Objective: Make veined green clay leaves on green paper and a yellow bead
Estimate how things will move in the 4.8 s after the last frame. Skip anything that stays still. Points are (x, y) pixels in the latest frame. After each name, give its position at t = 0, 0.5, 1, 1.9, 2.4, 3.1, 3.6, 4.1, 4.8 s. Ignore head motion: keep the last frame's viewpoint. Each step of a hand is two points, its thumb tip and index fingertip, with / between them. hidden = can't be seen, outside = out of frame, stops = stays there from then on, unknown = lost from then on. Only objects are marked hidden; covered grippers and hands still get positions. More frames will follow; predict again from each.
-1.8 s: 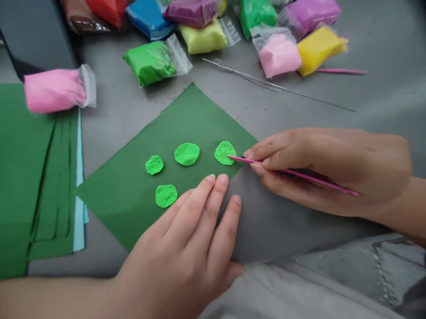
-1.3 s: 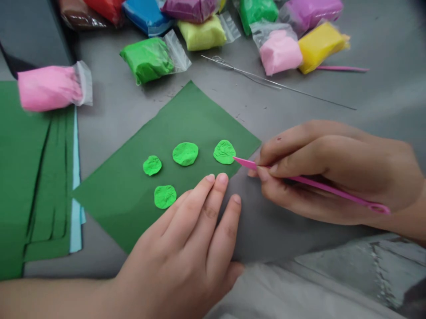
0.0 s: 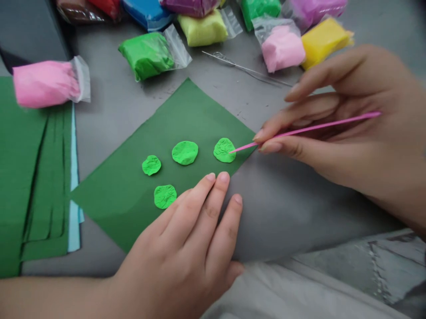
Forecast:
pink plastic sculpting knife: (306, 130) (287, 114) (291, 113) (360, 82) (336, 110) (342, 90) (332, 107) (295, 125) (285, 130)
green paper sheet with clay leaves: (166, 171) (166, 171) (166, 171) (174, 118) (177, 136) (184, 171) stops
left hand: (241, 252)/(235, 197) (242, 251)/(235, 197) (239, 256)/(234, 200) (221, 230)/(218, 185) (232, 235)/(227, 194) (248, 293)/(231, 194) (234, 249)/(230, 189) (234, 222)/(239, 188) (234, 223)/(239, 191)
right hand: (254, 147)/(298, 113) (250, 137)/(290, 93) (249, 135)/(297, 90) (318, 85)/(284, 96) (308, 107)/(264, 109) (289, 98)/(265, 102) (285, 110)/(257, 111) (242, 129)/(267, 134) (239, 131)/(262, 141)

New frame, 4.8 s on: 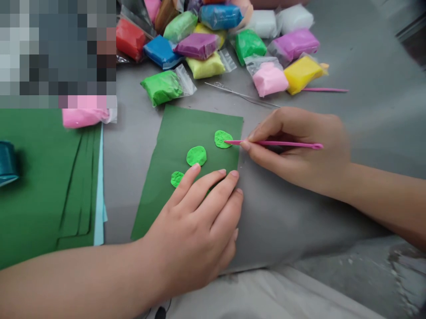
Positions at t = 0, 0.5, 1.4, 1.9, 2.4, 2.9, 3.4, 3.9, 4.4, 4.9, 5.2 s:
pink plastic sculpting knife: (274, 144) (283, 148) (281, 153) (279, 123) (278, 122) (294, 111) (347, 108) (317, 138) (275, 141) (272, 145) (277, 148)
green paper sheet with clay leaves: (190, 176) (190, 176) (190, 176) (190, 176) (190, 176) (200, 182) (211, 190) (234, 183) stops
right hand: (237, 144)/(256, 152) (246, 144)/(259, 152) (244, 151)/(253, 156) (246, 136)/(247, 138) (240, 140)/(246, 137) (246, 133)/(272, 118) (280, 124)/(318, 115) (264, 142)/(286, 141) (253, 143)/(261, 146) (251, 147)/(258, 150) (255, 146)/(264, 153)

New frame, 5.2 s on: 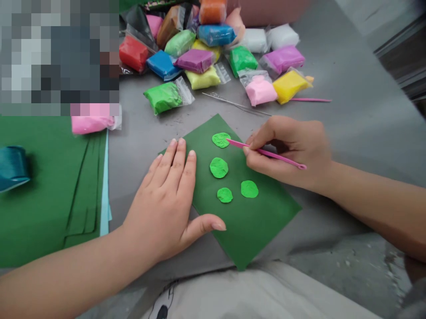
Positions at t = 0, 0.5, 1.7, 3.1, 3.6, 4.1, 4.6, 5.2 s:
pink plastic sculpting knife: (266, 153) (271, 141) (263, 111) (294, 114) (243, 142) (247, 142) (248, 105) (243, 109)
green paper sheet with clay leaves: (230, 184) (230, 184) (229, 179) (229, 171) stops
left hand: (218, 223)/(194, 154) (226, 233)/(194, 157) (220, 233)/(196, 164) (222, 239)/(201, 179) (221, 230)/(200, 180) (214, 224)/(197, 180) (218, 232)/(198, 183) (218, 231)/(198, 184)
right hand: (247, 151)/(255, 158) (238, 148)/(254, 145) (249, 127)/(250, 118) (239, 122)/(265, 127) (230, 142)/(233, 148) (231, 141)/(238, 148) (231, 121)/(250, 80) (225, 123)/(245, 92)

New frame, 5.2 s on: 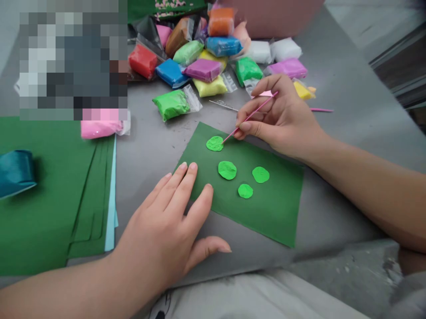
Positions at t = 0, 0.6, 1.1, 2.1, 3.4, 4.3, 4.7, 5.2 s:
pink plastic sculpting knife: (250, 117) (264, 104) hidden hidden hidden (369, 164) stops
bag of bright green clay: (174, 104) (174, 104) (174, 104) (191, 84) (224, 70) (211, 117) (218, 95) (203, 107)
left hand: (228, 239)/(206, 190) (236, 243)/(204, 191) (158, 132)/(168, 136) (186, 110)/(185, 75) (198, 90)/(189, 49) (207, 114)/(200, 121) (203, 96)/(199, 106) (198, 123)/(198, 98)
right hand: (233, 130)/(253, 101) (246, 117)/(272, 83) (294, 128)/(267, 123) (260, 100)/(261, 116) (211, 89)/(239, 102) (211, 118)/(224, 125) (221, 91)/(241, 106) (221, 103)/(237, 121)

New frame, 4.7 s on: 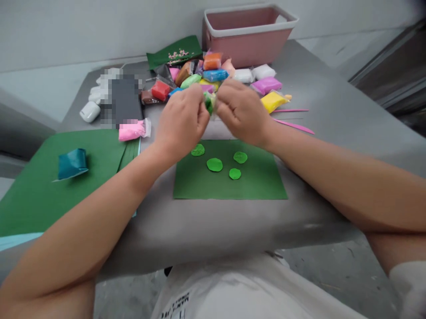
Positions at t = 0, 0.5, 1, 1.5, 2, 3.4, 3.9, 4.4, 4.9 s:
bag of bright green clay: (210, 103) (200, 111) (201, 116) (208, 134) (205, 119) (196, 114) (199, 109) (195, 104) (205, 114)
small piece of green clay: hidden hidden hidden hidden hidden (260, 44) (254, 62) (247, 79) (242, 95)
left hand: (201, 106)/(199, 112) (199, 126)/(198, 108) (197, 130)/(200, 110) (200, 137)/(203, 105) (196, 132)/(195, 106) (189, 125)/(190, 108) (199, 118)/(202, 108) (204, 112)/(202, 109) (203, 95)/(202, 104)
right hand: (212, 101)/(226, 108) (212, 107)/(223, 117) (200, 122)/(208, 120) (209, 128)/(210, 133) (210, 116)/(214, 121) (255, 43)/(251, 53) (207, 98)/(221, 109) (205, 94)/(223, 106) (210, 97)/(220, 105)

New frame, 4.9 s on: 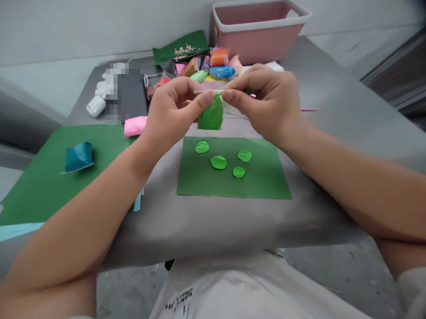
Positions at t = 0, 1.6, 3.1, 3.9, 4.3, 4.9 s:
bag of bright green clay: (211, 110) (162, 106) (159, 103) stops
small piece of green clay: (249, 91) (321, 14) (223, 108) (197, 110) (221, 108) (218, 107)
left hand: (210, 91)/(208, 100) (155, 90)/(146, 81) (223, 107)/(220, 103) (202, 95)/(207, 105) (219, 109)/(223, 104) (219, 96)/(218, 96)
right hand: (217, 93)/(226, 102) outside/(310, 4) (217, 112)/(217, 114) (221, 94)/(229, 94) (216, 105)/(223, 104) (216, 112)/(210, 110)

